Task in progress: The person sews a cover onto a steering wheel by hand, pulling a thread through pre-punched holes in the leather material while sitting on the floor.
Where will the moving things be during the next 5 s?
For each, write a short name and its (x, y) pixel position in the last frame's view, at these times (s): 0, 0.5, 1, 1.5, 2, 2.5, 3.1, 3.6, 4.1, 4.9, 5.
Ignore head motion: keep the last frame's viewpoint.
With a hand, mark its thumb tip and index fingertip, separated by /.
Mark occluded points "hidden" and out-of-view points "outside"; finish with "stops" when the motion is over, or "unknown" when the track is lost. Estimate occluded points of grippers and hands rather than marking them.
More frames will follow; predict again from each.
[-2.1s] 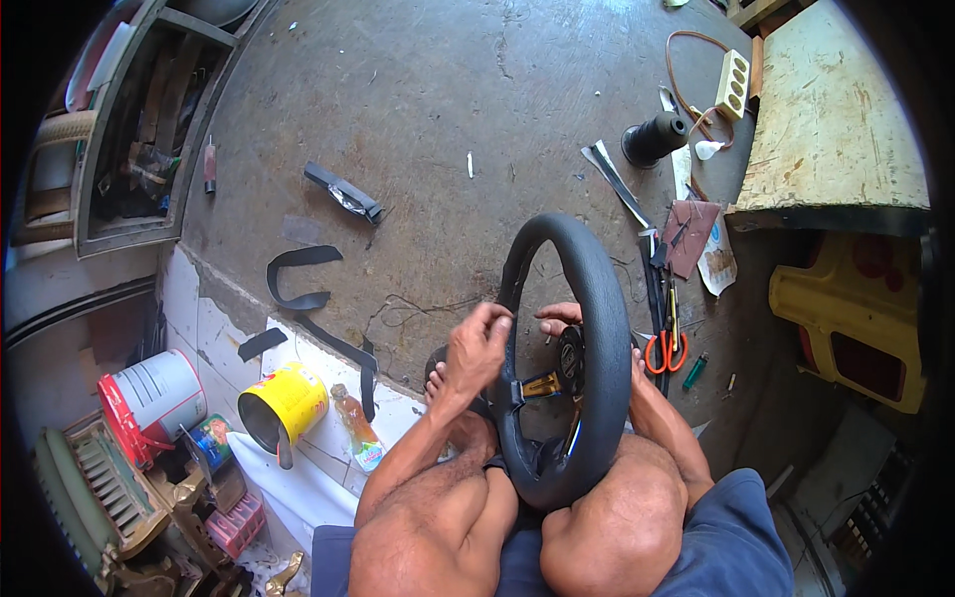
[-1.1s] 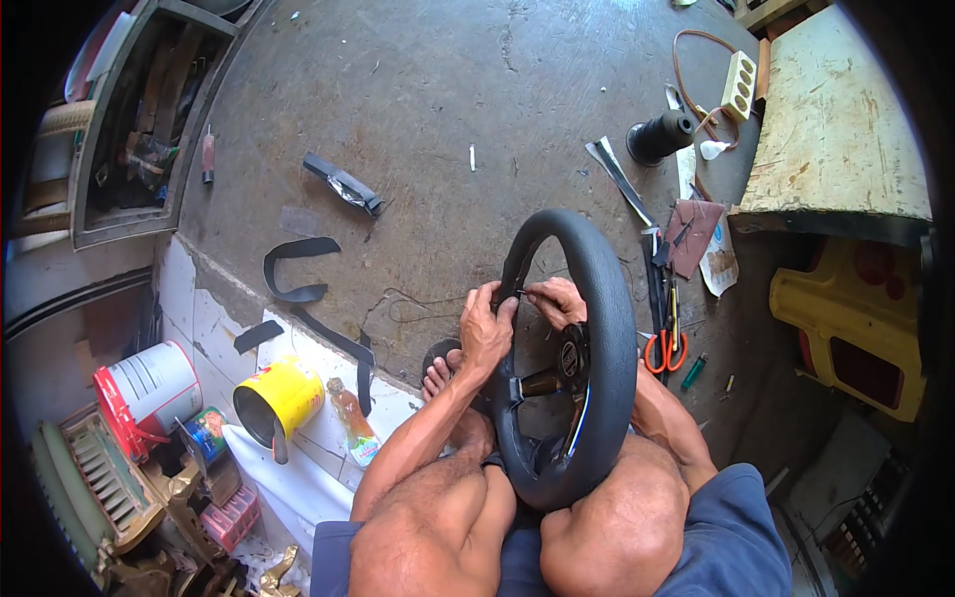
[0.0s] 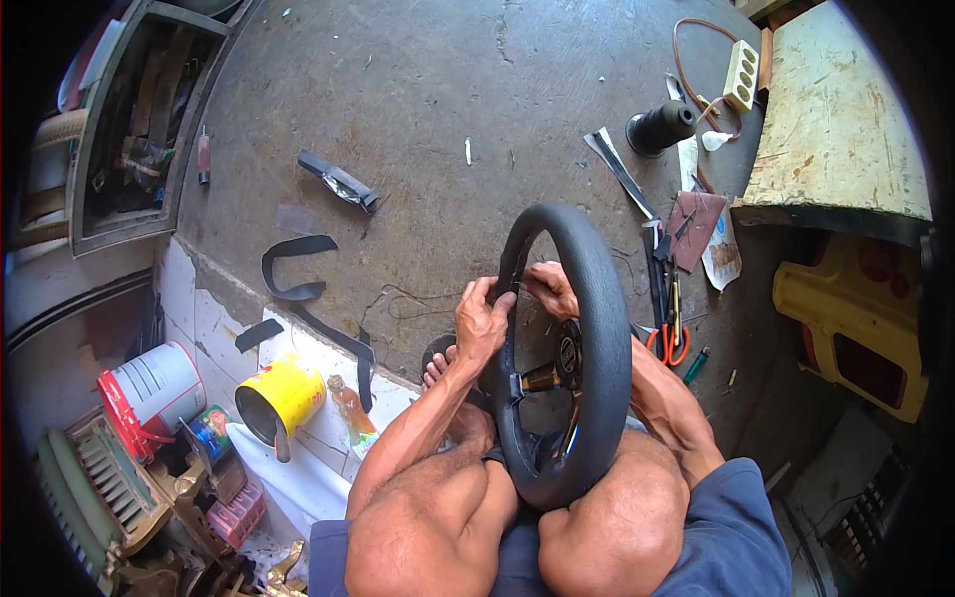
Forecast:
black sewing thread: (415, 300) (412, 300) (418, 298) (415, 298) (415, 297) (434, 294) (404, 297) stops
left hand: (513, 295)/(503, 280) (514, 294)/(504, 279) (517, 295)/(504, 281) (515, 295)/(504, 284) (518, 290)/(509, 277) (340, 277)/(334, 280) (484, 299)/(475, 271) (437, 295)/(432, 268) (455, 324)/(441, 297) (296, 304)/(287, 306) (248, 305)/(242, 312)
right hand: (528, 286)/(528, 281) (536, 284)/(536, 278) (540, 280)/(536, 273) (536, 282)/(531, 272) (539, 289)/(538, 277) (595, 276)/(595, 259) (540, 302)/(544, 286) (551, 284)/(551, 282) stops

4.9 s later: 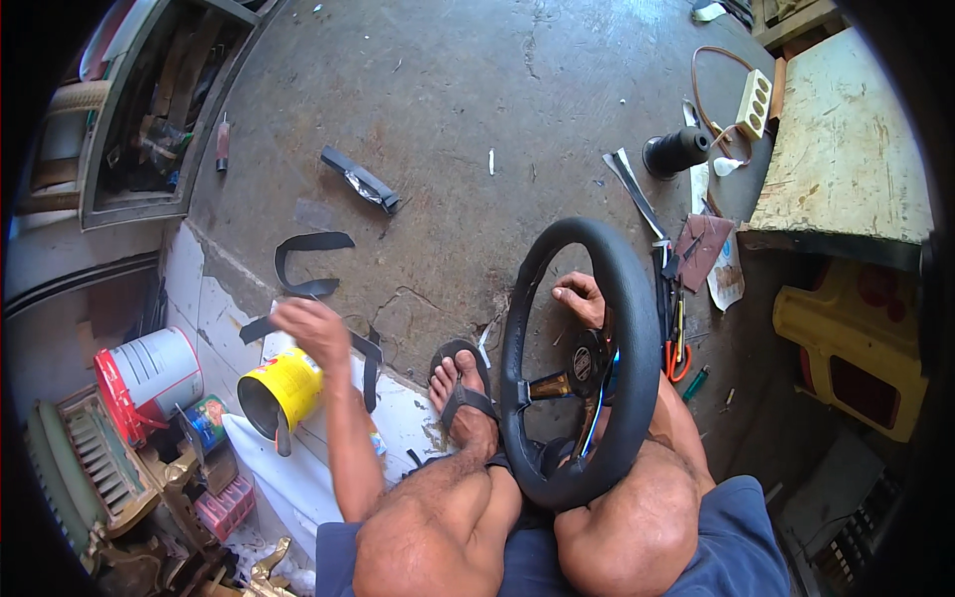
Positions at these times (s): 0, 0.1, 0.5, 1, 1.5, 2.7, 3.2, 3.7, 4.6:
black sewing thread: (410, 298) (412, 298) (416, 288) (423, 280) (422, 281) (422, 281) (422, 281) (414, 286) (416, 295)
left hand: (305, 302)/(296, 303) (256, 299)/(250, 305) (299, 282)/(291, 273) (514, 285)/(504, 285) (502, 294)/(499, 273) (534, 270)/(521, 238) (551, 279)/(536, 279) (516, 319)/(515, 309) (520, 340)/(513, 338)
right hand: (558, 291)/(557, 290) (559, 291)/(557, 290) (559, 290)/(558, 289) (555, 291)/(556, 288) (551, 295)/(553, 290) (642, 359)/(622, 312) (652, 311)/(617, 321) (636, 310)/(615, 320) (549, 350)/(551, 342)

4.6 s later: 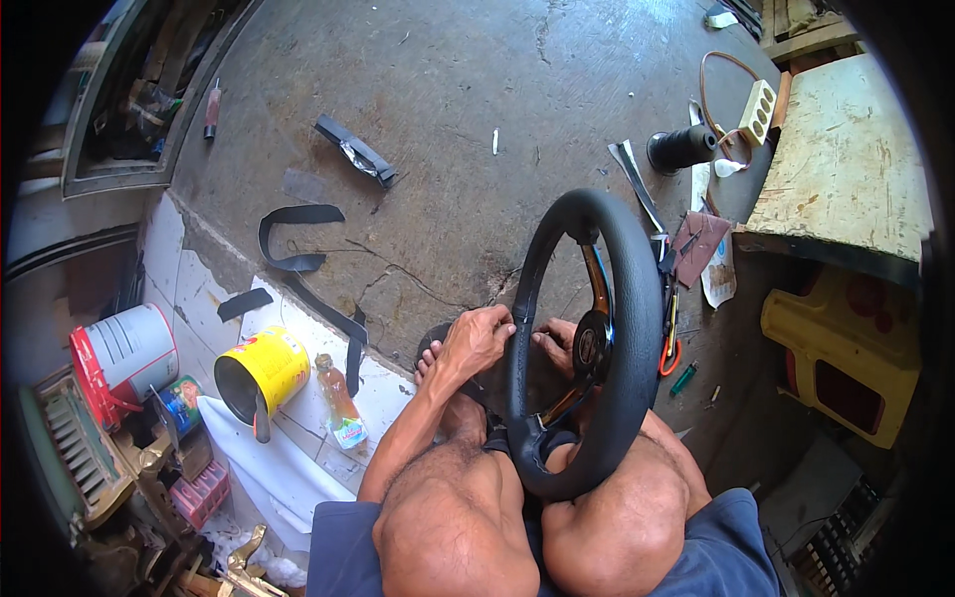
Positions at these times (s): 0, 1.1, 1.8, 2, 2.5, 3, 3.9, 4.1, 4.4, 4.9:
black sewing thread: (410, 273) (445, 276) (398, 251) (404, 242) (395, 265) (410, 259) (426, 265) stops
left hand: (510, 327)/(503, 324) (405, 243)/(400, 233) (487, 256)/(491, 267) (475, 265)/(470, 257) (508, 282)/(507, 275) (260, 263)/(265, 261) (483, 310)/(479, 310) stops
right hand: (538, 339)/(540, 330) (720, 276)/(721, 268) (613, 296)/(613, 288) (582, 301)/(577, 290) (530, 310)/(529, 308) (642, 264)/(636, 266) (565, 328)/(561, 314) (564, 327)/(562, 313) (564, 326)/(563, 311) (565, 322)/(567, 303)

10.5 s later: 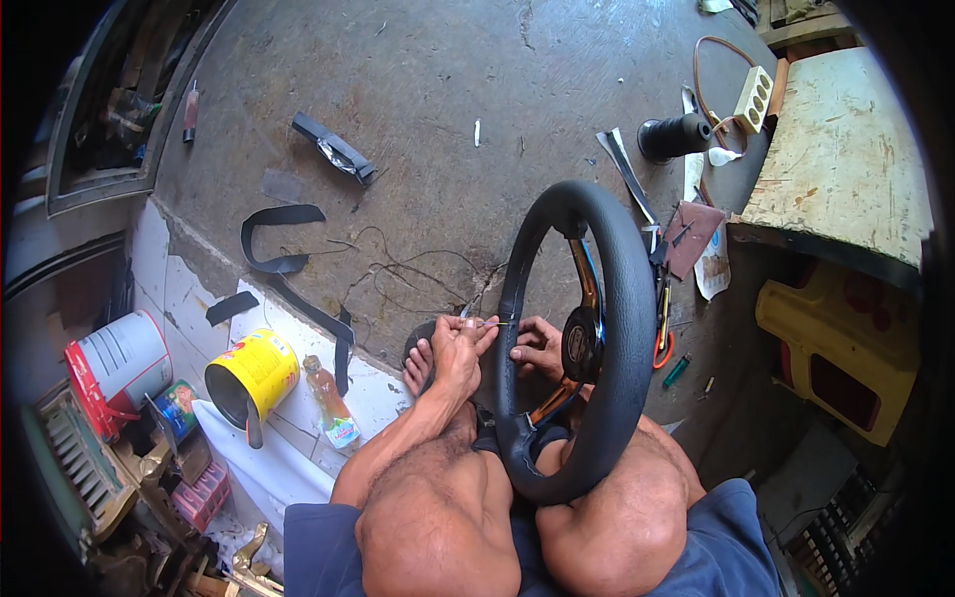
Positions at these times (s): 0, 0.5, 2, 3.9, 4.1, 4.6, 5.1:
left hand: (471, 317)/(466, 319) (469, 318)/(464, 321) (493, 320)/(485, 319) (467, 315)/(456, 294) (356, 264)/(346, 249) (285, 275)/(275, 276) (466, 281)/(467, 280)
right hand: (512, 352)/(513, 329) (511, 353)/(514, 329) (532, 329)/(534, 319) (611, 260)/(612, 250) (670, 248)/(676, 227) (632, 278)/(642, 250) (570, 282)/(567, 268)

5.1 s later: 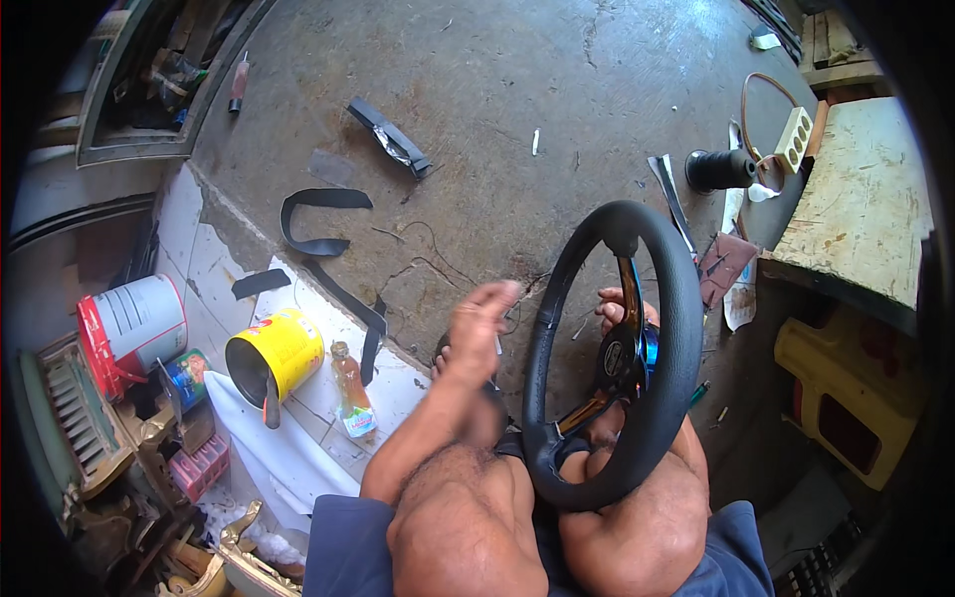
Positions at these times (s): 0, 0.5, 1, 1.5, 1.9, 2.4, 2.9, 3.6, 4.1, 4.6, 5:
black leather-covered steering wheel: (613, 355) (610, 354) (597, 358) (601, 362) (605, 363) (607, 364) (601, 362) (595, 362) (599, 361) (603, 361) (610, 362)
black sewing thread: (440, 261) (443, 260) (514, 316) (454, 370) (469, 354) hidden hidden hidden hidden hidden (466, 271)
metal sewing needle: hidden (571, 317) (586, 313) (563, 342) (560, 338) (562, 337) (551, 335) (542, 332) (546, 332) (422, 265) (324, 214)
left hand: (509, 286)/(509, 286) (564, 307)/(561, 308) (538, 369)/(530, 368) (386, 401)/(379, 408) (406, 376)/(394, 375) (503, 346)/(494, 326) (533, 346)/(524, 335) (532, 345)/(523, 334) (530, 329)/(524, 320) (263, 216)/(267, 226) (506, 313)/(507, 283)
right hand: (609, 299)/(607, 285) (576, 322)/(571, 320) (631, 300)/(623, 293) (591, 347)/(584, 343) (572, 353)/(572, 342) (568, 353)/(567, 344) (558, 353)/(553, 341) (549, 346)/(548, 344) (551, 350)/(551, 346) (575, 351)/(579, 324) (574, 348)/(580, 313)

